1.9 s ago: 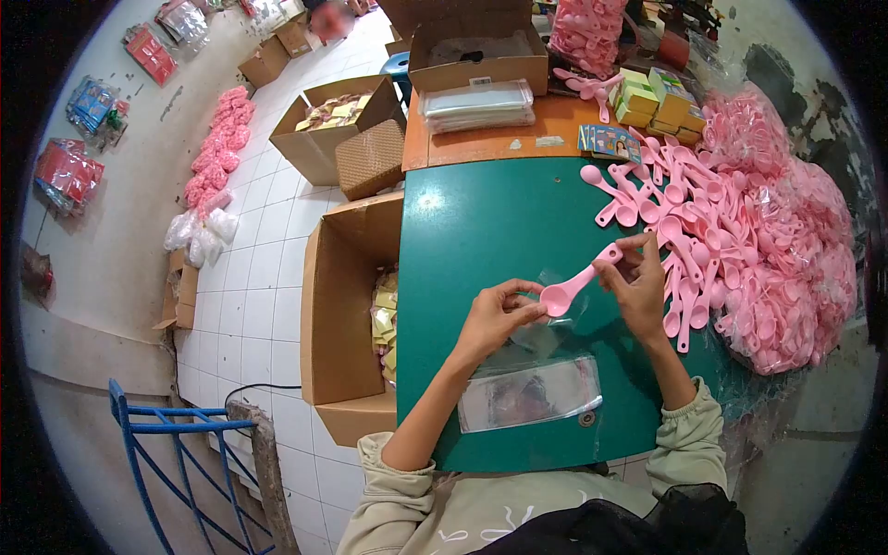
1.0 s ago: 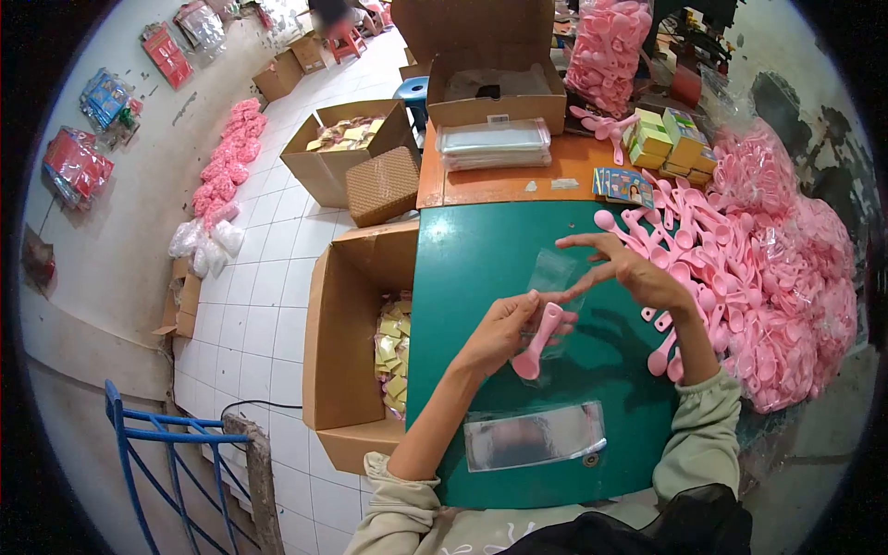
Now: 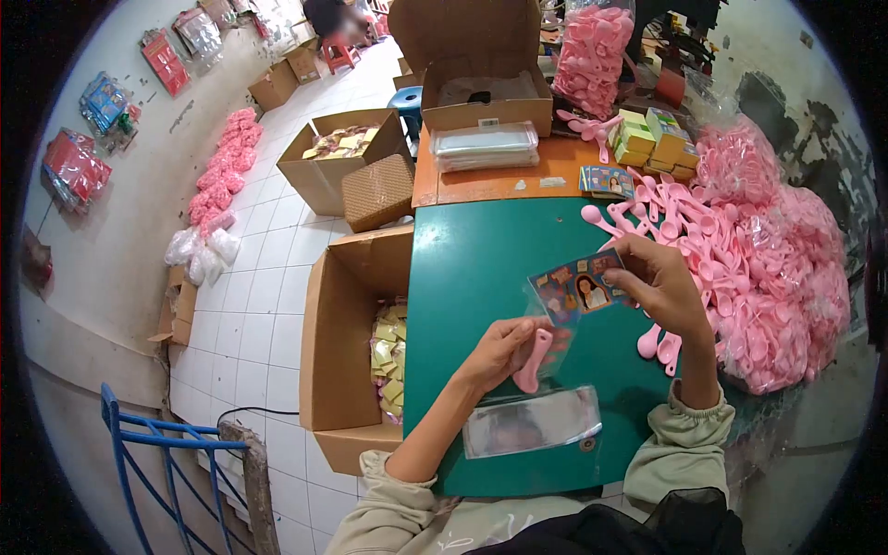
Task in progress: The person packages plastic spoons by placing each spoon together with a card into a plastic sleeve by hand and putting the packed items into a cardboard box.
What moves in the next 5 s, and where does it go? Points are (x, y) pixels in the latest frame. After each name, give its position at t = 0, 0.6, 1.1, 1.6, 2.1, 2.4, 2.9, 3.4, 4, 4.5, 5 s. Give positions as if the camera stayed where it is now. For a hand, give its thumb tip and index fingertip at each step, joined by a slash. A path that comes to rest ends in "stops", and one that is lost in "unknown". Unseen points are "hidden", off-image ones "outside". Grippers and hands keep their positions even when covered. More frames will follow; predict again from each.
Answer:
pink plastic spoon: (534, 361) (516, 350) (511, 341) (502, 340) (509, 344) (507, 341) (513, 353) (526, 305) (526, 295) (553, 286) (547, 300)
clear plastic sleeve: (547, 337) (541, 331) (529, 329) (520, 326) (526, 331) (523, 327) (530, 343) (542, 290) (539, 282) (543, 277) (522, 305)
picture card with yellow back: (579, 287) (616, 280) (595, 291) (586, 283) (586, 297) (588, 299) (550, 326) (529, 284) (515, 279) (525, 259) (521, 291)
left hand: (529, 319)/(555, 321) (536, 310)/(551, 310) (537, 295)/(550, 302) (522, 285)/(541, 287) (534, 299)/(549, 299) (532, 293)/(547, 296) (554, 311)/(548, 258) (498, 300)/(497, 275) (486, 289)/(496, 279) (486, 304)/(496, 295) (508, 341)/(504, 306)
right hand: (609, 278)/(608, 268) (649, 280)/(645, 264) (638, 283)/(630, 257) (632, 273)/(625, 258) (625, 281)/(621, 266) (628, 285)/(627, 269) (569, 323)/(567, 314) (564, 291)/(569, 294) (573, 292)/(565, 285) (558, 303)/(555, 275) (530, 368)/(532, 353)

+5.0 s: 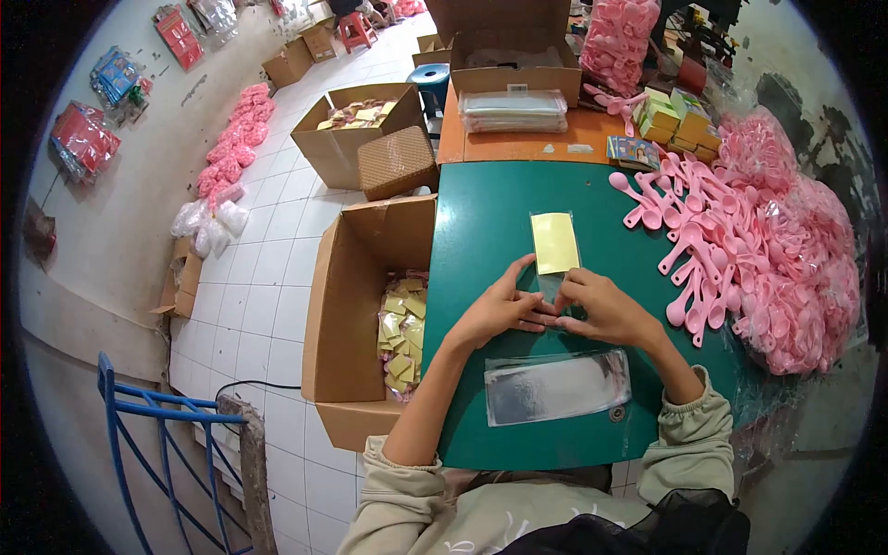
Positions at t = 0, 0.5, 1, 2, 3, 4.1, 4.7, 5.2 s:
pink plastic spoon: (585, 250) (577, 264) (569, 277) (576, 268) (569, 278) hidden hidden hidden
pink plastic spoon: hidden hidden hidden hidden hidden (678, 190) (634, 272) (613, 257)
clear plastic sleeve: hidden hidden hidden hidden hidden (576, 385) (574, 321) (565, 318)
left hand: (541, 295)/(534, 261) (542, 295)/(534, 262) (543, 297)/(546, 262) (545, 292)/(544, 280) (546, 288)/(538, 271) (593, 369)/(597, 346) (576, 301)/(573, 291) (571, 293)/(568, 280)
right hand: (563, 325)/(565, 309) (553, 332)/(555, 321) (630, 314)/(635, 304) (586, 281)/(591, 272) (582, 273)/(575, 258) (673, 195)/(670, 188) (647, 243)/(649, 233) (633, 230)/(635, 219)

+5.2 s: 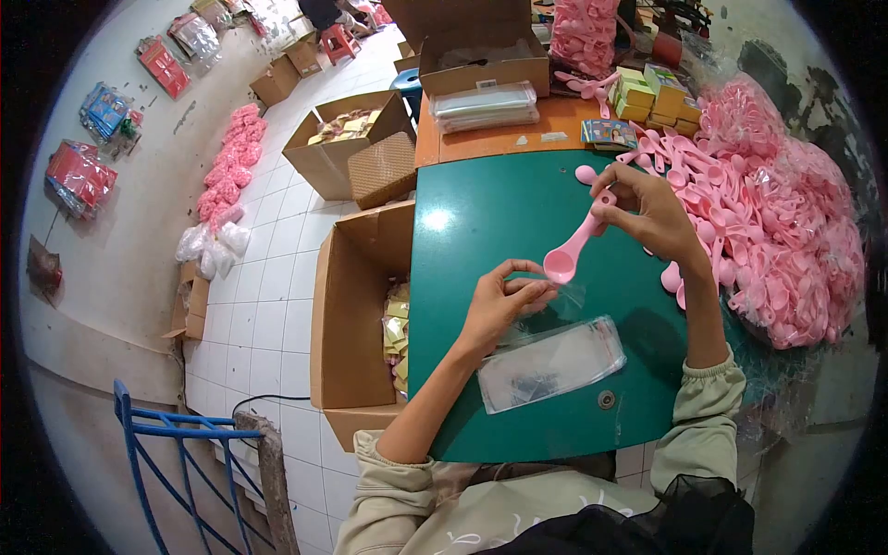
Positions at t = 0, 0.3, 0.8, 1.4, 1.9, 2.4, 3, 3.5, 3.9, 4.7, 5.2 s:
pink plastic spoon: (579, 240) (574, 242) (575, 245) (542, 277) (523, 278) (531, 314) (528, 308) (526, 264) (534, 256) (556, 241) (560, 238)
clear plastic sleeve: (541, 307) (541, 311) (548, 303) (541, 279) (524, 271) (540, 277) (539, 269) (555, 245) (553, 237) (566, 223) (567, 222)
picture card with yellow back: hidden hidden hidden hidden (612, 128) (604, 129) (607, 144) (619, 190) (589, 210) (557, 215) (550, 212)
left hand: (544, 281)/(541, 268) (541, 282)/(543, 269) (543, 281)/(542, 266) (521, 257)/(534, 251) (508, 257)/(530, 259) (513, 265)/(539, 270) (516, 255)/(541, 259) (548, 205)/(560, 220) (552, 205)/(561, 215) (525, 240)/(525, 198) (516, 225)/(507, 177)
right hand: (596, 210)/(599, 199) (590, 214)/(594, 204) (589, 219)/(594, 207) (556, 248)/(561, 224) (559, 226)/(548, 231) (608, 126)/(615, 121) (631, 146)/(626, 132) (652, 177)/(644, 156) (620, 201)/(618, 191) (594, 214)/(608, 214) (587, 215)/(597, 211)

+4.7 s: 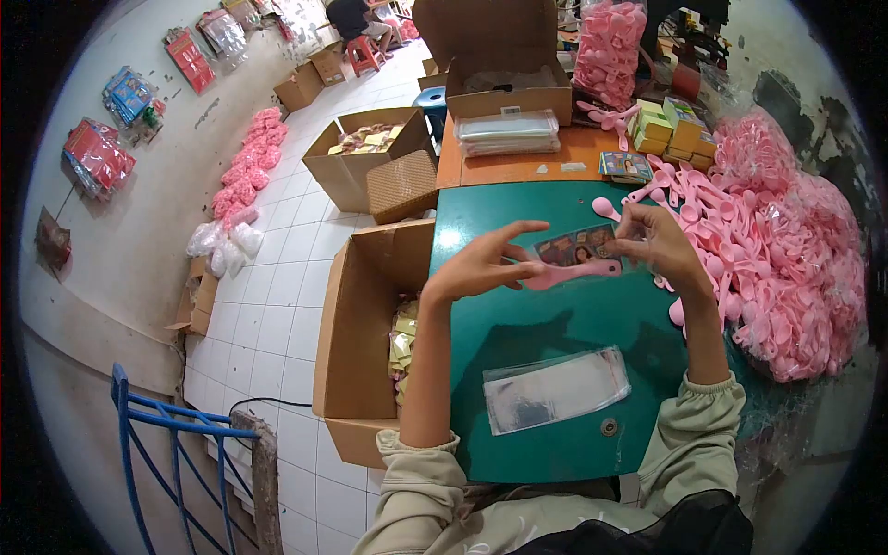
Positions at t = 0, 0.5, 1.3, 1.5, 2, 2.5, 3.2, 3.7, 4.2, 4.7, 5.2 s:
pink plastic spoon: (572, 272) (576, 269) hidden hidden hidden hidden hidden (550, 295) (547, 291) (546, 291) (556, 288)
clear plastic sleeve: (583, 255) (584, 254) (535, 277) (534, 278) (531, 275) (529, 277) (531, 280) (538, 288) (536, 276) (526, 269) (536, 265)
picture card with yellow back: (576, 248) (570, 245) (530, 263) (530, 263) (524, 264) (520, 265) (524, 267) (525, 265) (527, 260) (519, 259) (534, 255)
left hand: (543, 270)/(544, 229) (535, 255)/(530, 207) (520, 300)/(513, 276) (520, 297)/(519, 278) (515, 289)/(516, 277) (518, 296)/(514, 279) (518, 306)/(503, 260) (526, 307)/(536, 295) (515, 298)/(525, 289) (527, 295)/(527, 295) (538, 303)/(531, 300)
right hand: (610, 248)/(623, 249) (603, 249)/(613, 245) (548, 330)/(546, 316) (543, 331)/(542, 316) (537, 323)/(540, 312) (536, 335)/(536, 320) (542, 338)/(544, 326) (824, 273)/(832, 259) (561, 305)/(562, 292) (556, 307)/(559, 291) (567, 290)/(569, 291)

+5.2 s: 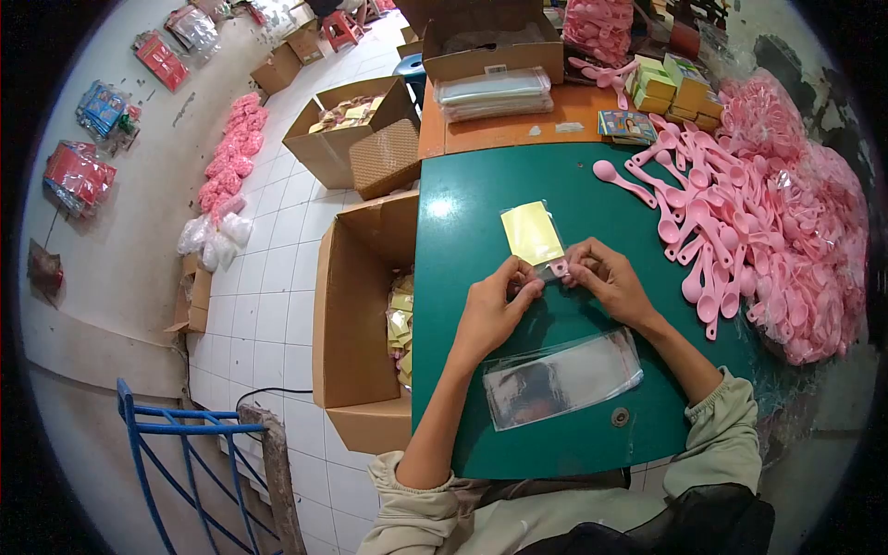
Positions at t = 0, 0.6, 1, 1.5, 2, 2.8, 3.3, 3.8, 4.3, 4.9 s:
pink plastic spoon: (558, 266) (555, 275) (554, 275) (554, 278) (553, 284) hidden hidden hidden hidden hidden
pink plastic spoon: (623, 182) (623, 182) (623, 182) (623, 182) (623, 182) (634, 192) (620, 255) (609, 229) (592, 252) (573, 262)
clear plastic sleeve: hidden hidden hidden hidden hidden (571, 382) (566, 376) (567, 305) (567, 307) (555, 299)
left hand: (539, 284)/(530, 280) (532, 283)/(515, 277) (531, 283)/(511, 268) (524, 266)/(490, 248) (518, 272)/(507, 254) (582, 348)/(574, 323) (567, 326)/(564, 312) (554, 291)/(550, 280) (558, 293)/(555, 276) (539, 276)/(555, 285)
right hand: (571, 269)/(573, 269) (569, 267)/(578, 264) (567, 269)/(559, 251) (566, 269)/(557, 245) (571, 279)/(547, 252) (647, 193)/(643, 185) (646, 238)/(628, 225) (625, 207)/(633, 181) (610, 226)/(621, 196) (594, 231)/(611, 211)

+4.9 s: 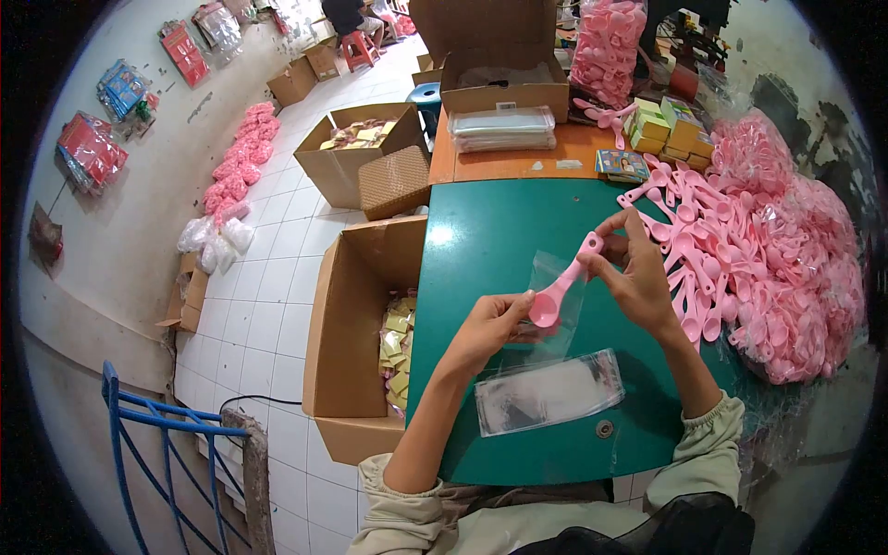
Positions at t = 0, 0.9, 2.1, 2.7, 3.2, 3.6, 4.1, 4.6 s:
pink plastic spoon: (565, 280) (495, 338) (570, 328) (541, 320) (577, 268) hidden hidden hidden
clear plastic sleeve: (547, 312) (511, 298) (544, 333) (557, 308) (588, 265) (570, 275) (571, 276) (556, 291)
picture card with yellow back: (626, 164) (631, 162) (553, 327) (545, 305) (570, 258) (567, 259) (567, 260) (552, 275)
left hand: (534, 291)/(547, 302) (495, 273)/(514, 286) (549, 313)/(551, 289) (525, 314)/(510, 258) (525, 292)/(504, 255) (543, 313)/(540, 287) (533, 307)/(532, 282) (547, 306)/(531, 274)
right hand: (583, 252)/(599, 236) (653, 160)/(655, 160) (576, 323)/(575, 306) (574, 306)/(589, 305) (597, 260)/(600, 250) (588, 334)/(585, 321) (572, 334)/(573, 324) (554, 352)/(556, 341)

